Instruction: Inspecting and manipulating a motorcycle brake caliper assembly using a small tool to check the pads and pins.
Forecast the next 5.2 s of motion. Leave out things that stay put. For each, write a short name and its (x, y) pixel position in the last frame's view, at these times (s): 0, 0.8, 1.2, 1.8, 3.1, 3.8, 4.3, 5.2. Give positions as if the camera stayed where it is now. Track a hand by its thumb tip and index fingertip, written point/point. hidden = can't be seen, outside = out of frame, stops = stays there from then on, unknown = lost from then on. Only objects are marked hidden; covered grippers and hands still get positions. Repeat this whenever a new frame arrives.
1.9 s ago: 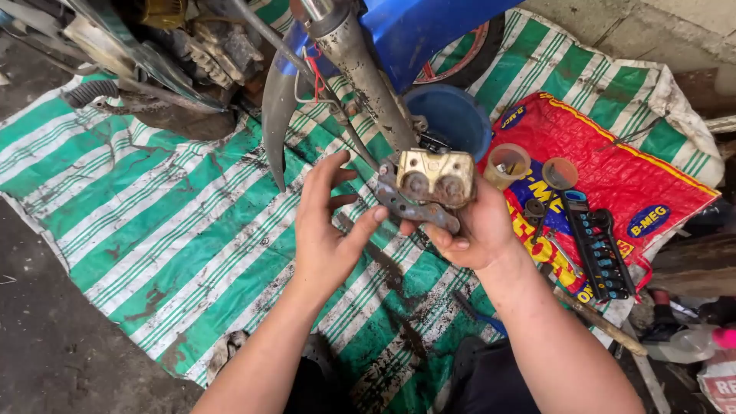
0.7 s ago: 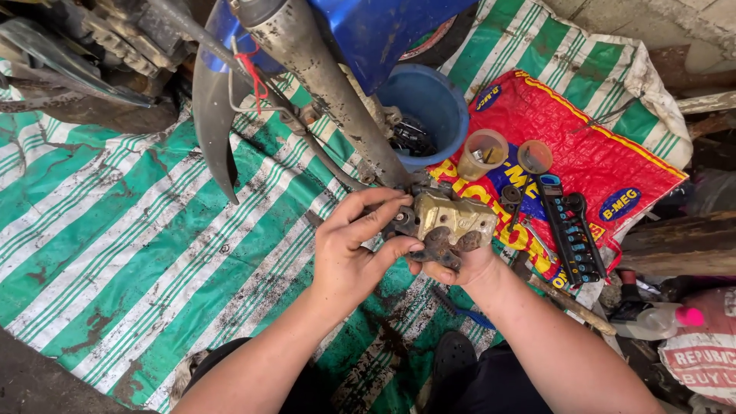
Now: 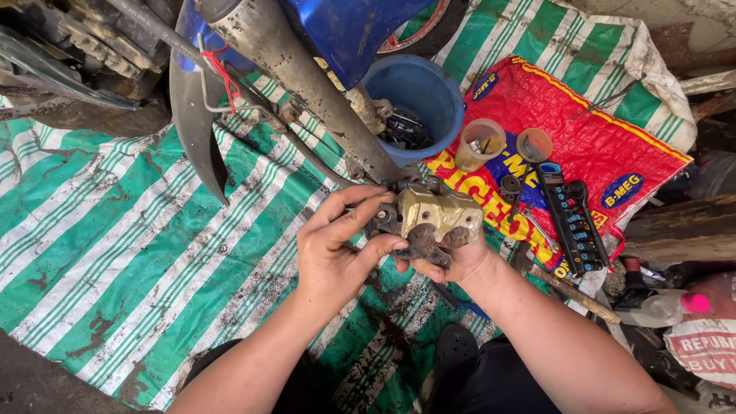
gold brake caliper assembly: (432, 223) (427, 220) (430, 222) (426, 223) (396, 225) (415, 232) (412, 237) (390, 264)
left hand: (408, 239)/(392, 198) (402, 232)/(384, 190) (405, 236)/(382, 188) (407, 243)/(382, 192) (380, 249)/(365, 201) (398, 251)/(373, 201) (381, 259)/(357, 205) (355, 275)/(366, 219)
right hand: (445, 181)/(404, 220) (434, 188)/(392, 227) (427, 191)/(384, 231) (424, 190)/(376, 225) (428, 190)/(371, 213) (426, 191)/(378, 219) (443, 205)/(399, 212) (420, 275)/(393, 244)

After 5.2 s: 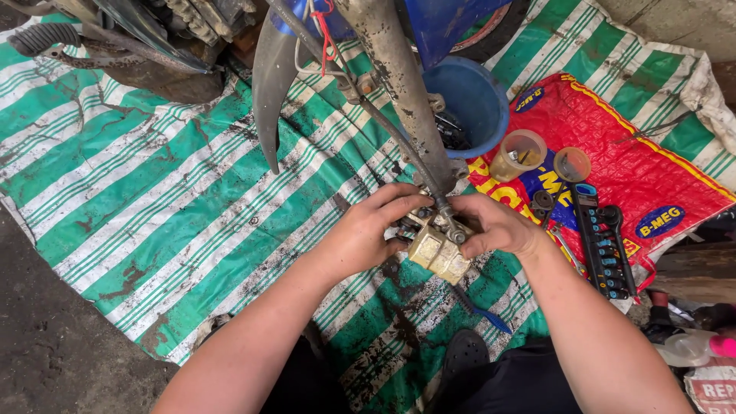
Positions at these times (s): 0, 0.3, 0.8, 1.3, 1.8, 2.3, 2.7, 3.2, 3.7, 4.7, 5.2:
gold brake caliper assembly: (438, 245) (422, 239) (395, 227) (402, 242) (415, 233) (420, 231) (425, 229) (400, 227) (423, 242) (424, 244) (418, 244)
left hand: (405, 250)/(428, 197) (397, 241)/(415, 190) (422, 224)/(373, 187) (402, 209)/(402, 194) (400, 200)/(423, 201) (473, 278)/(386, 164) (466, 265)/(395, 170) (370, 233)/(410, 195) (411, 266)/(415, 204) (449, 277)/(413, 204) (392, 245)/(413, 207)
right hand: (464, 261)/(440, 229) (442, 255)/(426, 222) (421, 257)/(403, 228) (452, 269)/(436, 235) (406, 286)/(448, 201) (416, 269)/(439, 206) (462, 267)/(469, 185) (471, 240)/(472, 200) (407, 299)/(461, 222) (417, 303)/(450, 230) (407, 314)/(449, 218)

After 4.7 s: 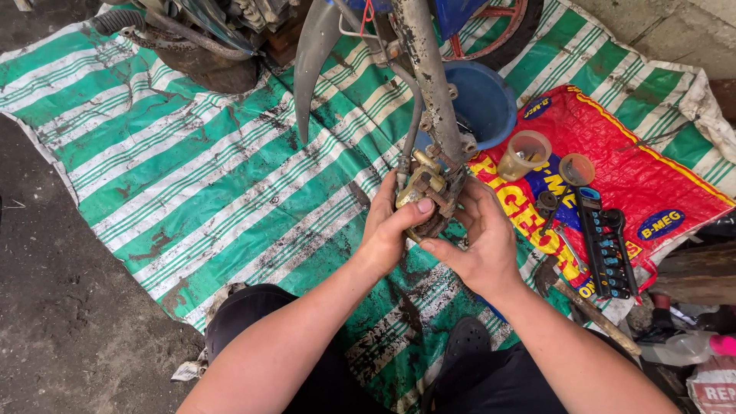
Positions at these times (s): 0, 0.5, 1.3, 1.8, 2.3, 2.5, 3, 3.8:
gold brake caliper assembly: (428, 193) (423, 190) (365, 160) (365, 148) (361, 153) (360, 153) (358, 149) (428, 188)
left hand: (449, 204)/(420, 163) (401, 184)/(420, 162) (305, 132)/(386, 138) (303, 113)/(385, 130) (299, 116)/(383, 133) (298, 116)/(382, 134) (296, 114)/(382, 134) (440, 212)/(405, 155)
right hand: (420, 248)/(451, 187) (411, 248)/(451, 173) (423, 239)/(418, 223) (425, 277)/(420, 243) (444, 248)/(423, 219) (441, 265)/(436, 241) (435, 264)/(434, 237) (562, 220)/(565, 202)

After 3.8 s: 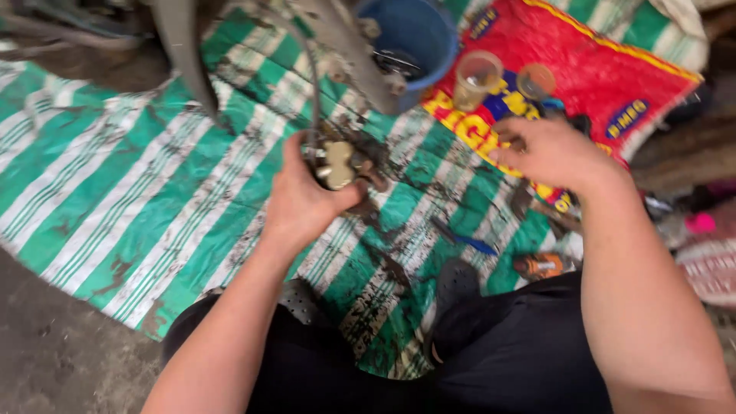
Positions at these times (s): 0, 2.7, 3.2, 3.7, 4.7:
gold brake caliper assembly: (343, 164) hidden hidden (339, 146) (345, 140)
dark metal T-handle wrench: hidden outside outside outside (484, 257)
right hand: (498, 158)/(501, 136) outside outside outside (473, 316)/(469, 282)

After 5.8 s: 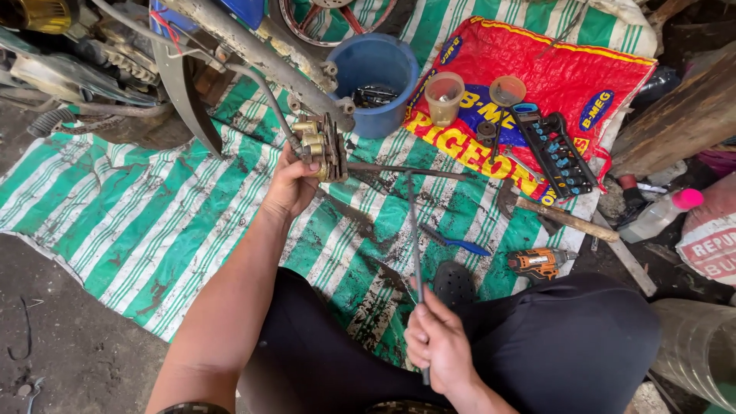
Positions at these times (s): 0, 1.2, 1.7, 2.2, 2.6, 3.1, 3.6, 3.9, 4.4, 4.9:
dark metal T-handle wrench: (416, 247) (455, 238) (422, 233) (406, 238) (403, 240) (433, 240) (464, 242) (406, 241) (445, 243) (454, 246)
right hand: (420, 311)/(414, 277) (437, 293)/(440, 261) (412, 302)/(415, 264) (407, 303)/(405, 268) (403, 302)/(402, 266) (424, 295)/(424, 262) (443, 289)/(447, 267) (405, 303)/(404, 269) (429, 291)/(431, 260) (433, 298)/(434, 268)

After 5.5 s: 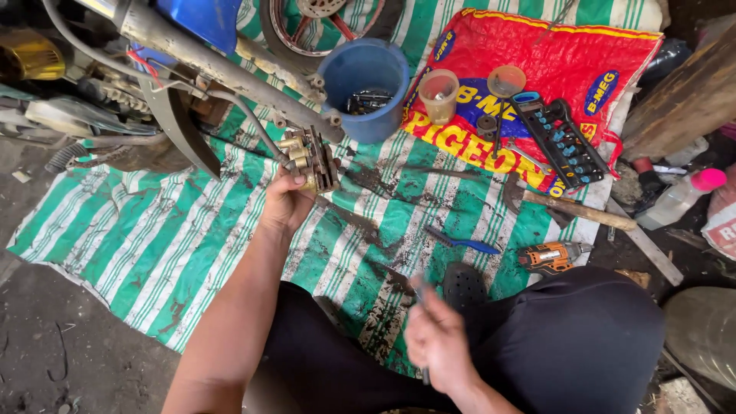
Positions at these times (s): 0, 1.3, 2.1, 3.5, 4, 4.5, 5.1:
gold brake caliper assembly: (308, 160) (307, 157) (312, 158) (330, 164) stops
dark metal T-handle wrench: (415, 247) (397, 248) (406, 247) (406, 240) (430, 240) (423, 237) (408, 239)
left hand: (299, 182)/(305, 146) (302, 175)/(305, 144) (312, 169)/(310, 145) (313, 152)/(300, 149) stops
right hand: (414, 314)/(411, 276) (405, 314)/(398, 277) (414, 311)/(410, 273) (430, 307)/(429, 274) (439, 309)/(445, 278) (434, 309)/(438, 276) (431, 305)/(431, 273)

